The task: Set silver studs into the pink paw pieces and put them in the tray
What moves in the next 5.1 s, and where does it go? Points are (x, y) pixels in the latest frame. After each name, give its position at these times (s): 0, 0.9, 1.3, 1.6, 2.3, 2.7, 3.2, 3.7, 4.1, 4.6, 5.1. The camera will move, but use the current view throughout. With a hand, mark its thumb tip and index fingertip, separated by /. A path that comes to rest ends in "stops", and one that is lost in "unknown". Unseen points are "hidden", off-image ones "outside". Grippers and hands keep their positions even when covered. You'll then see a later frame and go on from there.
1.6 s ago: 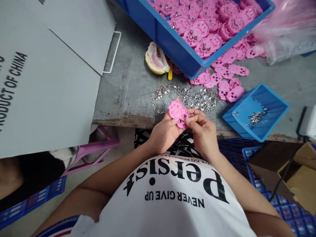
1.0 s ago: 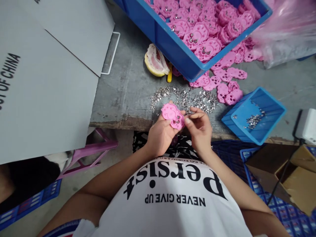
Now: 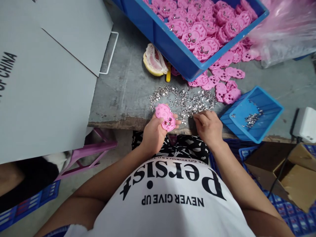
stack of pink paw pieces: (165, 117) (175, 122) (172, 122) (177, 124) (175, 126) (164, 123) (142, 118) (143, 119) (157, 126) (166, 130) (169, 120)
left hand: (167, 118)/(169, 107) (186, 128)/(179, 119) (186, 128)/(176, 116) (177, 111)/(182, 115) (162, 110)/(184, 113) (173, 125)/(167, 115) (151, 122)/(146, 113) (152, 121)/(147, 114) (169, 124)/(164, 121) (182, 135)/(174, 122) (185, 124)/(173, 114)
right hand: (194, 117)/(191, 119) (186, 127)/(185, 130) (184, 128)/(185, 129) (189, 124)/(191, 128) (178, 129)/(181, 132) (187, 120)/(189, 119) (176, 101)/(175, 103) (171, 101)/(169, 103) (165, 124)/(168, 130) (176, 136)/(180, 135) (181, 124)/(184, 128)

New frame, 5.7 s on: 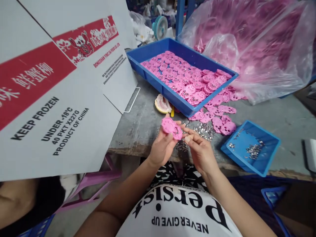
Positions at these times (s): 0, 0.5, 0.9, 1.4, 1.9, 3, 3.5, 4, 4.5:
stack of pink paw pieces: (172, 128) (170, 135) (172, 138) (173, 139) (173, 141) (167, 145) (179, 146) (177, 144) (175, 144)
left hand: (175, 132)/(172, 119) (175, 144)/(172, 124) (176, 148)/(172, 126) (178, 151)/(173, 128) (179, 153)/(174, 130) (173, 149)/(170, 133) (178, 151)/(180, 131) (180, 151)/(180, 129) (179, 152)/(179, 134)
right hand: (184, 136)/(185, 141) (178, 138)/(181, 142) (178, 140)/(181, 143) (179, 141)/(183, 145) (179, 142)/(183, 147) (218, 149)/(213, 146) (212, 144)/(210, 143) (213, 146)/(212, 145) (214, 146)/(212, 144)

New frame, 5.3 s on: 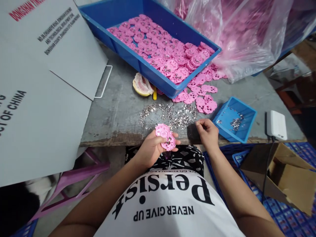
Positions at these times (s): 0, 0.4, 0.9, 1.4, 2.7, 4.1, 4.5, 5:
stack of pink paw pieces: (165, 136) (162, 132) (157, 131) (161, 137) (164, 135) (158, 133) (157, 133) (160, 131)
left hand: (169, 139)/(168, 129) (171, 135)/(168, 124) (171, 135)/(165, 125) (155, 119)/(170, 127) (158, 119)/(170, 133) (169, 135)/(165, 128) (169, 137)/(163, 131) (169, 138)/(163, 131)
right hand: (196, 123)/(195, 126) (177, 131)/(178, 133) (168, 134)/(170, 137) (169, 134)/(171, 139) (234, 117)/(231, 116) (170, 136)/(166, 137) (165, 137)/(168, 139) (167, 134)/(173, 139)

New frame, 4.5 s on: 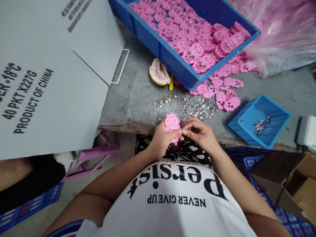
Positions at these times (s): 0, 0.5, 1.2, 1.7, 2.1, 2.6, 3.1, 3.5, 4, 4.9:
stack of pink paw pieces: (172, 126) (175, 124) (170, 122) (171, 122) (170, 124) (170, 123) (174, 126) (179, 127) (182, 129) (184, 131)
left hand: (184, 131)/(178, 124) (183, 132)/(177, 124) (181, 131)/(177, 122) (183, 129)/(178, 121) (185, 128)/(178, 119) (184, 129)/(178, 120) (179, 125)/(177, 120) (180, 122)/(184, 125) (184, 122)/(188, 121) (184, 125)/(189, 124)
right hand: (181, 131)/(183, 133) (183, 127)/(188, 133) (186, 123)/(188, 129) (183, 126)/(184, 132) unknown

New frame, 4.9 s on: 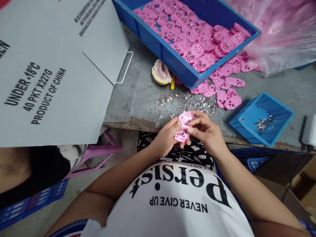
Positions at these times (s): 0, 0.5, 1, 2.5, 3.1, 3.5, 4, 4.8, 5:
stack of pink paw pieces: (184, 126) (179, 116) (182, 5) hidden hidden hidden hidden hidden hidden
stack of pink paw pieces: (222, 99) (222, 99) (222, 99) (222, 96) (227, 96) (168, 122) (166, 123) (181, 109) (179, 107)
left hand: (184, 120)/(189, 121) (187, 119)/(184, 114) (189, 1)/(187, 0) (190, 98)/(199, 65) (163, 131)/(166, 120) (172, 118)/(173, 118) (168, 118)/(170, 118) (190, 115)/(183, 109) (187, 114)/(182, 107)
right hand: (187, 128)/(189, 127) (208, 118)/(207, 118) (210, 120)/(207, 122) (223, 93)/(224, 92) (226, 88)/(229, 86) (193, 116)/(193, 116) (187, 122)/(187, 125) (192, 116)/(191, 117) (189, 113)/(191, 112)

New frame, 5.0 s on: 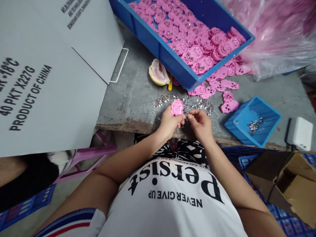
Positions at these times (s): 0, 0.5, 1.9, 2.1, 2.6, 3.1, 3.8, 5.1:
stack of pink paw pieces: (177, 109) (176, 108) (173, 117) (175, 119) (176, 120) (177, 119) (178, 117) (165, 118)
left hand: (186, 117)/(180, 109) (184, 114)/(178, 108) (179, 125)/(177, 105) (181, 130)/(178, 109) (185, 130)/(180, 111) (186, 130)/(180, 112) (187, 128)/(182, 111) (170, 122)/(166, 112)
right hand: (188, 115)/(189, 114) (190, 109)/(191, 111) (187, 121)/(192, 124) (183, 121)/(186, 124) (181, 120)/(184, 124) (182, 119)/(187, 125) (183, 119)/(186, 123) (190, 100)/(187, 100)

